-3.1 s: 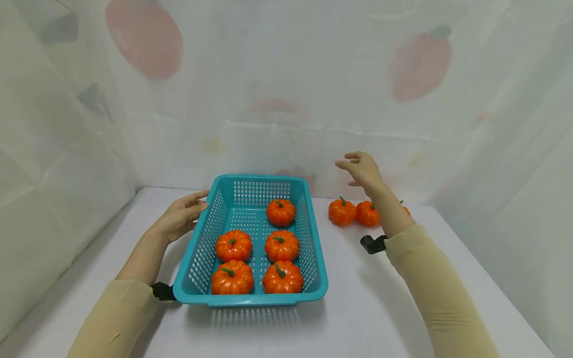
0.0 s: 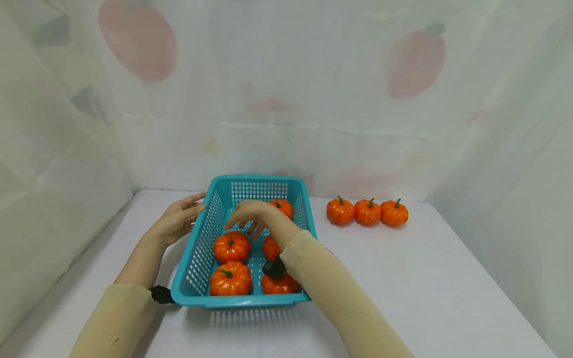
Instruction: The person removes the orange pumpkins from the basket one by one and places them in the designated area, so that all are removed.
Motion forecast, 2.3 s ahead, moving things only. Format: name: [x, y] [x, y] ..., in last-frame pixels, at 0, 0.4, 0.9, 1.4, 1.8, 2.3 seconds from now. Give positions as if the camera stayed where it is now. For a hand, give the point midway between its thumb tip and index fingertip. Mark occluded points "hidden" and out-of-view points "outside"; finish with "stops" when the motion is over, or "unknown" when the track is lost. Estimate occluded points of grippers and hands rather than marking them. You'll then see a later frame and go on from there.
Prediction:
small orange pumpkin: [232, 248] [232, 248] [231, 248] [231, 248] [230, 239] [221, 221]
right hand: [219, 225] [217, 233] [219, 235] [218, 234] [219, 224] [211, 209]

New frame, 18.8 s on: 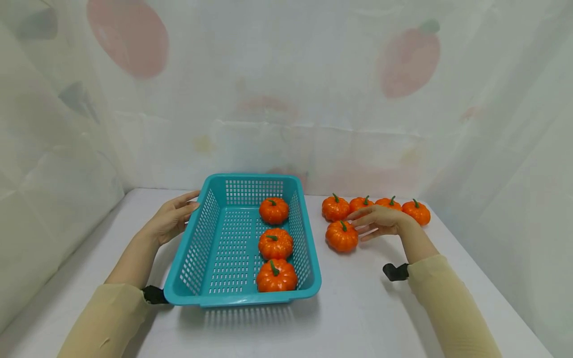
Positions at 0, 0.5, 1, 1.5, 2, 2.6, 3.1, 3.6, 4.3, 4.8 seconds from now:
right hand: [346, 222] [345, 211] [325, 208] [297, 215] [270, 237] [258, 261] [255, 274] [258, 278] [254, 278] [251, 267]

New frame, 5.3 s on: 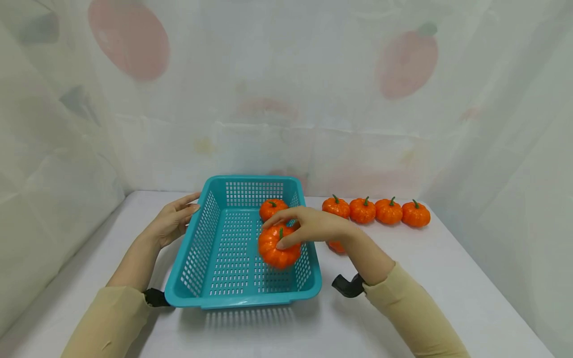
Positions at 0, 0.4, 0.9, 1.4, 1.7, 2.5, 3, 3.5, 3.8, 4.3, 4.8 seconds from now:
small orange pumpkin: [279, 247] [293, 237] [314, 226] [338, 220] [356, 217] [376, 228] [375, 235] stops
right hand: [263, 240] [278, 227] [303, 216] [329, 212] [346, 209] [370, 219] [368, 225] [367, 225] [368, 225] [371, 220] [366, 198]

